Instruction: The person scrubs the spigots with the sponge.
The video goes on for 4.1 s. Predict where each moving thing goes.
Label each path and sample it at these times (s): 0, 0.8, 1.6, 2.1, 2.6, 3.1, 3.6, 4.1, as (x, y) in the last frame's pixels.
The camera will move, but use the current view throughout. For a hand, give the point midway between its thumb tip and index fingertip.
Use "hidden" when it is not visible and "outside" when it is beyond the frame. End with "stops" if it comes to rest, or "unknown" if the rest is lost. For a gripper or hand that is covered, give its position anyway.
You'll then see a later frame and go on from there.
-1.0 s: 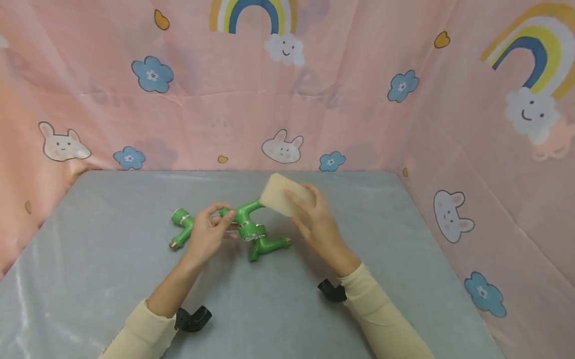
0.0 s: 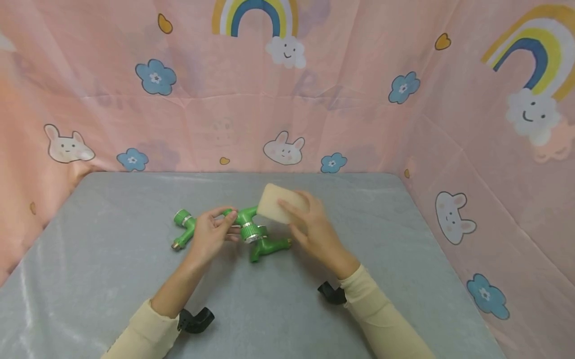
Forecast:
beige sponge: (281, 204) (286, 200) (287, 198) (275, 202) (279, 198) (292, 201) (266, 212) (286, 206)
left hand: (246, 211) (244, 211) (241, 211) (247, 215) (246, 211) (247, 211) (257, 221) (256, 220)
right hand: (293, 213) (299, 206) (299, 204) (290, 209) (296, 206) (304, 205) (282, 216) (298, 210)

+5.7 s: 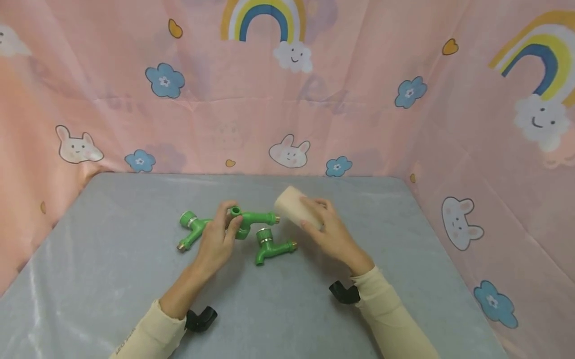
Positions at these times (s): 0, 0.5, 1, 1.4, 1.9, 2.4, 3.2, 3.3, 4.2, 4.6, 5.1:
beige sponge: (297, 208) (272, 217) (269, 213) (284, 207) (274, 210) (288, 201) (272, 218) (269, 219) (274, 219) (288, 217) (279, 223)
left hand: (251, 212) (256, 212) (263, 215) (256, 218) (262, 220) (257, 214) (254, 215) (254, 216) (256, 207) (248, 205) (255, 211)
right hand: (307, 208) (285, 221) (286, 218) (294, 214) (286, 220) (299, 210) (287, 222) (283, 224) (290, 225) (301, 220) (294, 225)

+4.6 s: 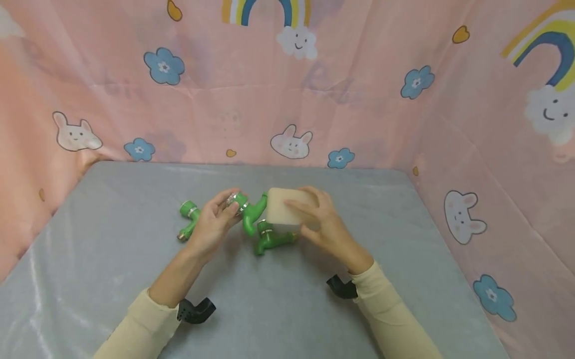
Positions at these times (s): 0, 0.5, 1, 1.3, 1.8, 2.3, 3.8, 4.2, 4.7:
beige sponge: (289, 209) (281, 215) (303, 200) (286, 206) (298, 205) (285, 203) (274, 209) (292, 199) (281, 206)
green spigot: (250, 212) (249, 219) (247, 215) (251, 218) (249, 217) (246, 216) (244, 228) (242, 213) (241, 213)
left hand: (249, 197) (256, 203) (254, 203) (261, 207) (253, 200) (251, 198) (270, 216) (260, 209) (259, 209)
right hand: (303, 213) (296, 218) (315, 207) (302, 210) (311, 207) (300, 208) (290, 216) (305, 205) (297, 212)

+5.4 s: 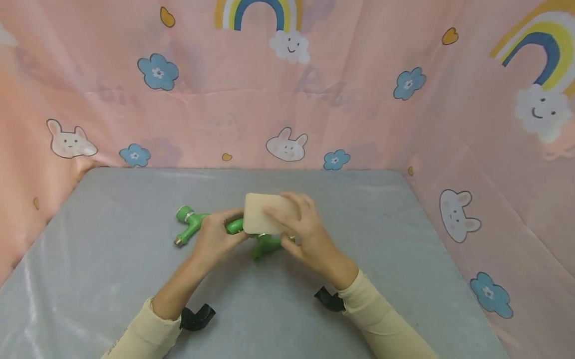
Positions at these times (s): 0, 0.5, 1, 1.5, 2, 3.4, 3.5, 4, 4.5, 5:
beige sponge: (269, 214) (292, 198) (280, 213) (275, 206) (291, 198) (280, 202) (276, 203) (266, 207) (273, 217) (272, 215)
green spigot: (235, 226) (240, 215) (243, 221) (240, 217) (239, 212) (237, 216) (240, 217) (251, 227) (247, 221) (247, 230)
left hand: (260, 219) (253, 216) (255, 218) (259, 218) (250, 210) (241, 207) (244, 207) (257, 205) (261, 216) (267, 225)
right hand: (287, 219) (305, 207) (294, 218) (295, 210) (303, 205) (293, 212) (290, 213) (278, 215) (287, 222) (286, 221)

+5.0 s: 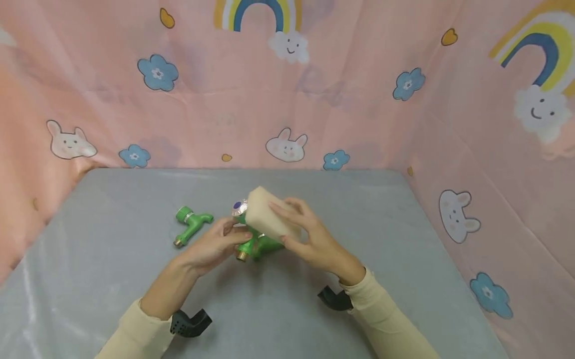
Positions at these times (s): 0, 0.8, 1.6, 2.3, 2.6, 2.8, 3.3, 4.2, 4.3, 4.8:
beige sponge: (271, 215) (280, 216) (271, 207) (283, 212) (272, 207) (271, 208) (282, 208) (284, 203) (276, 211) (290, 207)
green spigot: (247, 231) (249, 230) (243, 223) (244, 213) (246, 215) (244, 213) (240, 210) (241, 211) (242, 213) (247, 214)
left hand: (267, 226) (267, 231) (259, 219) (250, 208) (254, 211) (252, 210) (248, 208) (253, 210) (255, 210) (256, 214)
right hand: (285, 221) (293, 221) (288, 213) (294, 214) (285, 211) (282, 213) (291, 212) (299, 212) (294, 216) (305, 214)

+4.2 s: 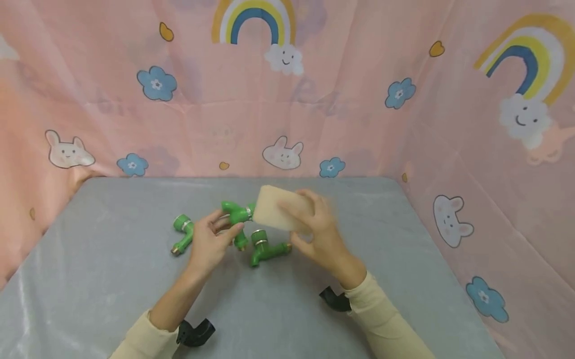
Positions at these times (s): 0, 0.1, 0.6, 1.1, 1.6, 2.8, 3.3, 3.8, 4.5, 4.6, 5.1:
beige sponge: (280, 208) (272, 217) (286, 212) (290, 220) (269, 218) (286, 209) stops
green spigot: (238, 217) (239, 219) (243, 220) (250, 226) (238, 226) (226, 234) (223, 239) stops
left hand: (250, 215) (252, 216) (253, 219) (256, 225) (247, 219) (230, 232) (231, 237) (221, 228) (193, 220) (192, 228) (197, 240)
right hand: (295, 217) (290, 221) (301, 219) (304, 220) (284, 225) (301, 214) stops

